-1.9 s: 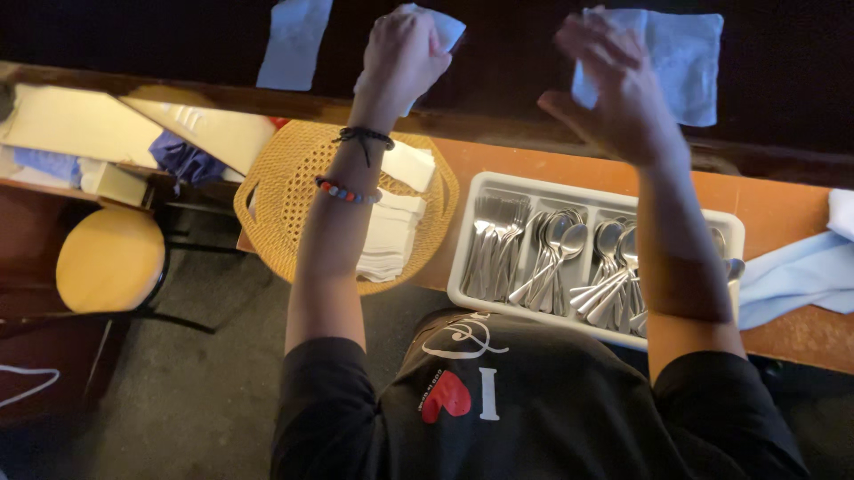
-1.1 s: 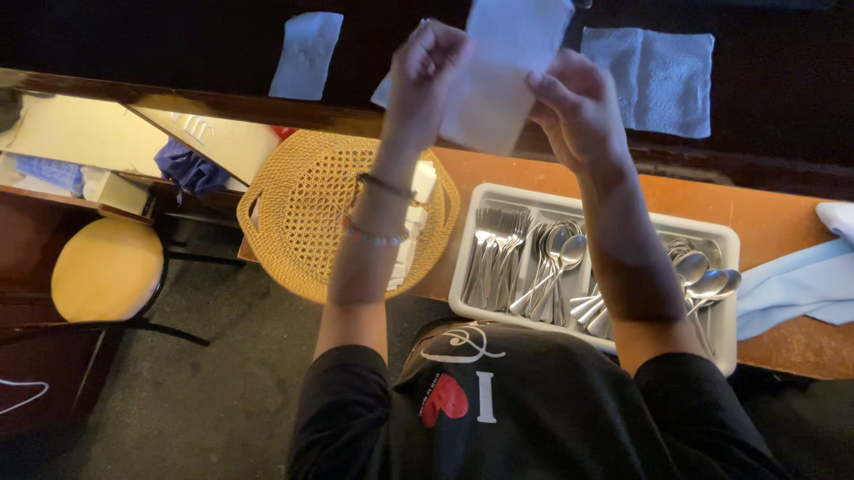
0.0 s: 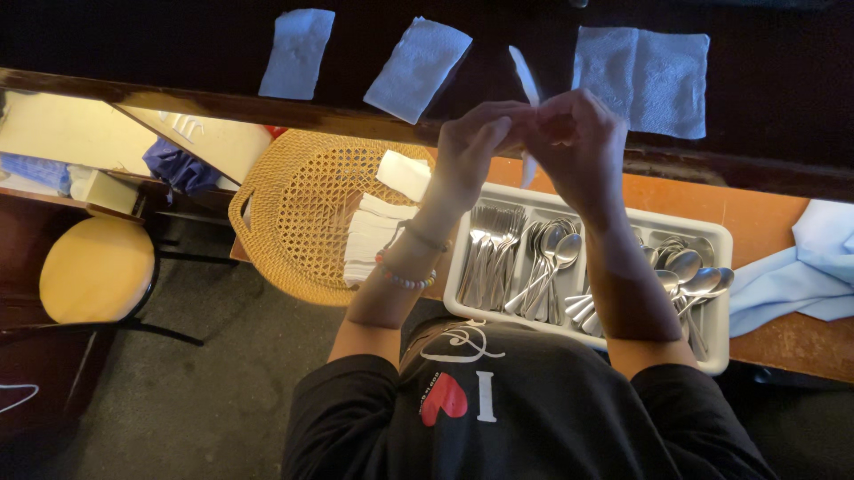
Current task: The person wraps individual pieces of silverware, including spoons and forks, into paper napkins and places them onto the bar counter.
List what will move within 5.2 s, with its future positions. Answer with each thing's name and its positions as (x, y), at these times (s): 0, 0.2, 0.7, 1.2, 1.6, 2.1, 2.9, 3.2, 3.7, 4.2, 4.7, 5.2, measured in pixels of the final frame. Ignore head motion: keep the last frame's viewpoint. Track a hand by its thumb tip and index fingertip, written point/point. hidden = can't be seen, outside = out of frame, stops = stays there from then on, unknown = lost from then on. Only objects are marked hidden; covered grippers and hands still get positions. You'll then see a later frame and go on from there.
white paper napkin: (527, 93) (539, 88) (617, 74) (635, 50) (646, 37) (668, 75) (662, 78) (620, 73) stops
white paper napkin: hidden hidden hidden hidden hidden hidden hidden (458, 39) (449, 40) (518, 75) (581, 110) (549, 104)
left hand: (502, 120)/(524, 111) (515, 118)/(522, 98) (556, 35)/(556, 18) (607, 124)/(604, 90) (609, 123)/(600, 89) (596, 115)/(598, 98) (606, 120)/(600, 98) (468, 65)/(445, 46) (439, 60)/(436, 65) (477, 60)/(475, 63) (539, 129)/(544, 115) (528, 135)/(539, 127)
right hand: (526, 118)/(537, 114) (547, 115)/(542, 126) (651, 46)/(660, 44) unknown

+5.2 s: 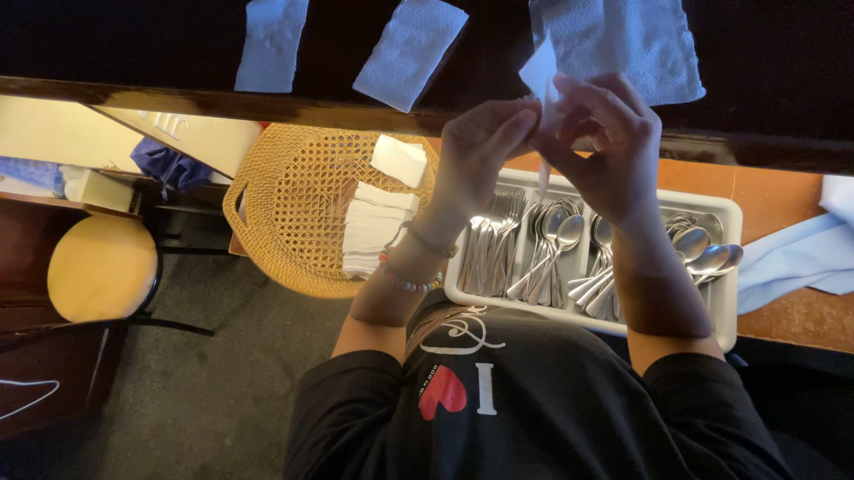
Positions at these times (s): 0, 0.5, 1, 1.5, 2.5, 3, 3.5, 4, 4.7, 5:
white paper napkin: (542, 87) (546, 105) (520, 140) (535, 155) (518, 176) (552, 153) (615, 171) (623, 185) (589, 170) (593, 170)
left hand: (521, 120)/(532, 111) (529, 148)/(511, 106) (513, 163)/(496, 102) (512, 174)/(503, 155) (491, 169)/(495, 163) (531, 194)/(525, 176) (588, 208)/(599, 200) (600, 208)/(601, 205) (577, 200)/(575, 191) (575, 196)/(573, 188)
right hand: (536, 127)/(557, 86) (522, 151)/(525, 134) (550, 177)/(562, 145) (557, 172)/(546, 174) (560, 173)/(556, 167) (556, 185)/(550, 189) (609, 213)/(618, 205) (622, 214)/(625, 214) (602, 200)/(592, 206) (606, 196)/(592, 203)

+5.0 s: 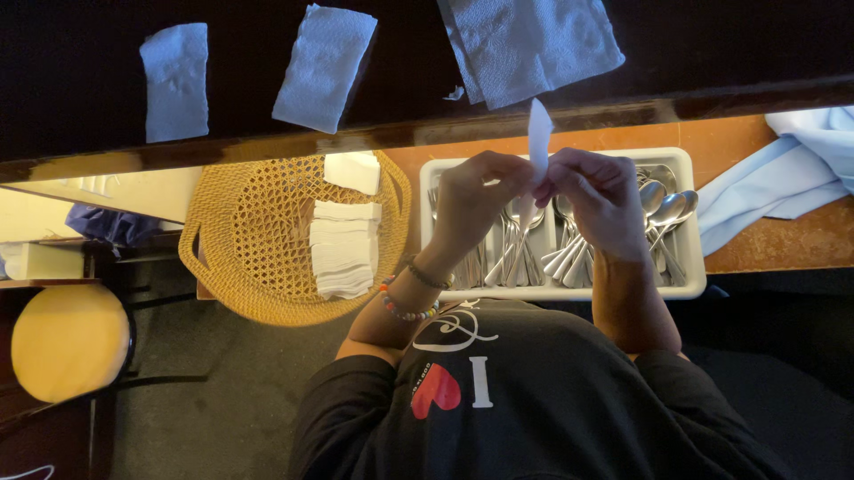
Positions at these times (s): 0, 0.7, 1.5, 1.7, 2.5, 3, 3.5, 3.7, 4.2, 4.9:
white paper napkin: (539, 147) (541, 142) (552, 31) (550, 35) (563, 64) (558, 63) (553, 63) (550, 63) (550, 63) (565, 37)
metal fork: hidden hidden hidden hidden hidden (458, 171) (471, 197) (500, 212) (490, 224) outside
metal spoon: hidden hidden hidden hidden hidden (526, 164) (532, 189) (504, 218) (491, 229) outside
left hand: (527, 175)/(523, 168) (525, 174)/(520, 163) (455, 25)/(472, 16) (443, 58)/(472, 35) (455, 69)/(491, 47) (465, 178)/(454, 181) (476, 200)/(469, 202) (499, 211)/(488, 209) (484, 189)/(494, 182) (558, 50)/(551, 14)
right hand: (555, 171)/(542, 180) (548, 170)/(538, 178) outside outside unknown

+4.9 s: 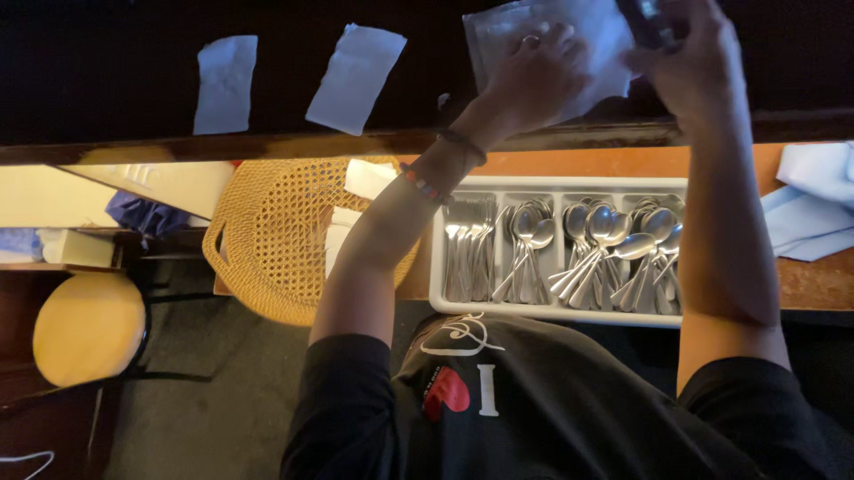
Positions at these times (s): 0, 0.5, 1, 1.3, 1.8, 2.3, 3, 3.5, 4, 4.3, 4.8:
white paper napkin: (594, 67) (561, 65) (554, 70) (556, 69) (546, 63) (567, 52) (551, 218) (530, 234) (537, 242) (549, 243) (502, 245)
metal fork: (643, 21) (600, 21) (560, 39) (558, 41) (711, 37) (714, 147) (521, 296) (518, 282) (525, 283) (523, 284) (523, 293)
metal spoon: (646, 24) (587, 16) (530, 38) (530, 40) (711, 40) (717, 150) (520, 301) (518, 290) (525, 291) (523, 292) (523, 299)
left hand: (586, 78)/(581, 45) (530, 36)/(517, 8) (495, 28)/(487, 22) (498, 21)/(487, 19) (520, 26)/(494, 44) (543, 26)/(531, 22) (536, 211)/(540, 204) (529, 222)/(528, 219) (527, 217)/(537, 213) (526, 219)/(532, 218) (533, 222)/(542, 222)
right hand: (627, 57)/(657, 10) (641, 28)/(617, 14) (584, 43)/(551, 32) (588, 44)/(557, 29) (583, 53)/(553, 44) (608, 77)/(613, 84) (525, 255)/(524, 256) (548, 252)/(571, 229) (571, 255)/(569, 207) (604, 264)/(593, 207) (525, 246)/(533, 247)

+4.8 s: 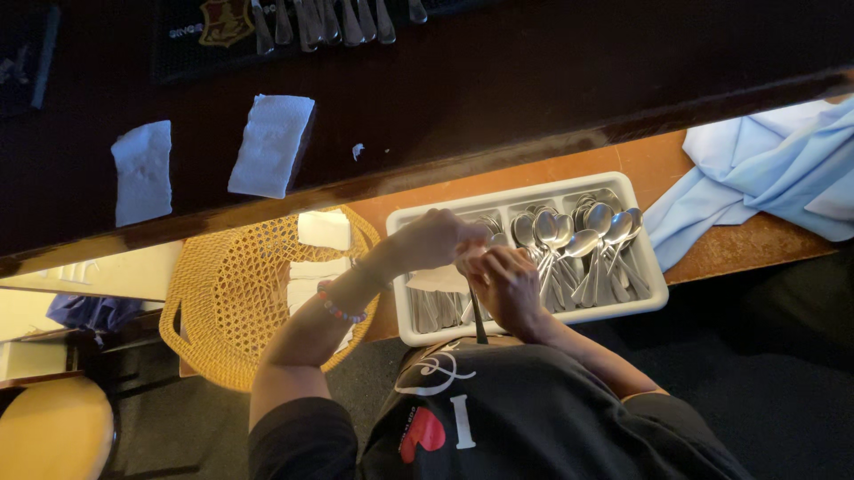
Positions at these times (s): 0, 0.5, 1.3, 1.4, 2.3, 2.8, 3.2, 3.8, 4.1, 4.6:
white paper napkin: (447, 273) (460, 271) (470, 274) (471, 273) (488, 273) (484, 274) (481, 278) (463, 284) (444, 294) (442, 301)
metal fork: (478, 315) (481, 315) (484, 316) (485, 317) (486, 318) (484, 323) (483, 321) (478, 326) (460, 332) (459, 339)
metal spoon: (479, 321) (482, 321) (485, 323) (485, 323) (486, 324) (484, 328) (484, 326) (479, 331) (461, 338) (461, 344)
left hand: (473, 244)/(482, 243) (478, 245)/(484, 228) (484, 243)/(490, 198) (485, 244)/(474, 228) (480, 256)/(479, 246) (495, 270)/(484, 252) (478, 261)/(486, 249) (449, 274)/(447, 250) (444, 262)/(434, 264) (441, 269)/(432, 247)
right hand: (471, 269)/(479, 269) (481, 242)/(486, 242) (477, 241)/(471, 234) (477, 241)/(473, 236) (486, 243)/(480, 233) (477, 243)/(478, 234) (479, 248)/(478, 240) (461, 255)/(455, 246) (440, 261)/(430, 253) (437, 269)/(430, 258)

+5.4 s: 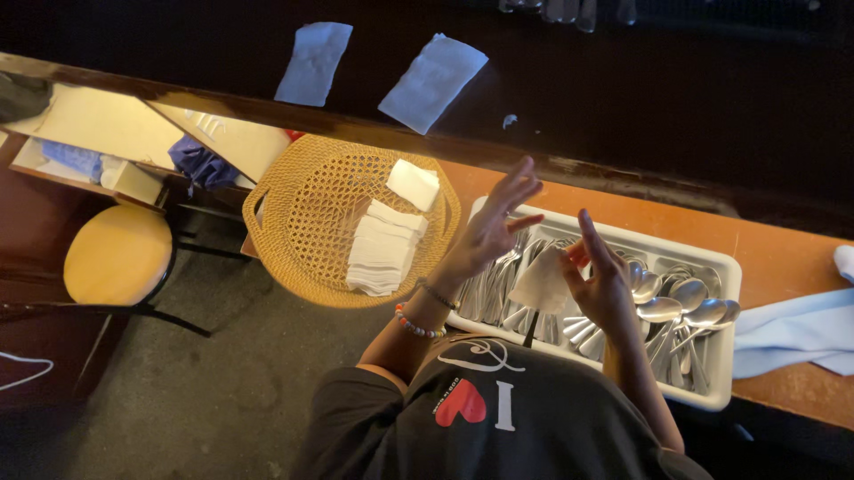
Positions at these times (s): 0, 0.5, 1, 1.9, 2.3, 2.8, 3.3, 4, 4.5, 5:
white paper napkin: (543, 281) (541, 281) (538, 288) (537, 285) (561, 285) (548, 264) (554, 253) (537, 232) (515, 228) (527, 233)
metal fork: (531, 328) (529, 329) (528, 330) (537, 323) (545, 326) (569, 300) (579, 291) (592, 279) (601, 270) (568, 284)
metal spoon: (530, 333) (527, 334) (527, 336) (535, 329) (543, 333) (572, 306) (583, 297) (598, 284) (607, 273) (572, 291)
left hand: (521, 237)/(533, 181) (510, 251)/(531, 174) (556, 267)/(563, 238) (551, 262)/(555, 262) (571, 270)/(572, 269) (561, 239)/(568, 235) (567, 233)/(566, 230) (540, 225)/(541, 211) (521, 225)/(524, 217) (532, 229)/(539, 223)
right hand: (562, 261)/(577, 216) (556, 261)/(574, 219) (556, 262)/(580, 229) (550, 280)/(560, 256) (574, 262)/(583, 253) (572, 258)/(578, 259) (563, 241)/(576, 250) (521, 266)/(527, 258) (531, 257)/(532, 235) (546, 245)/(546, 246)

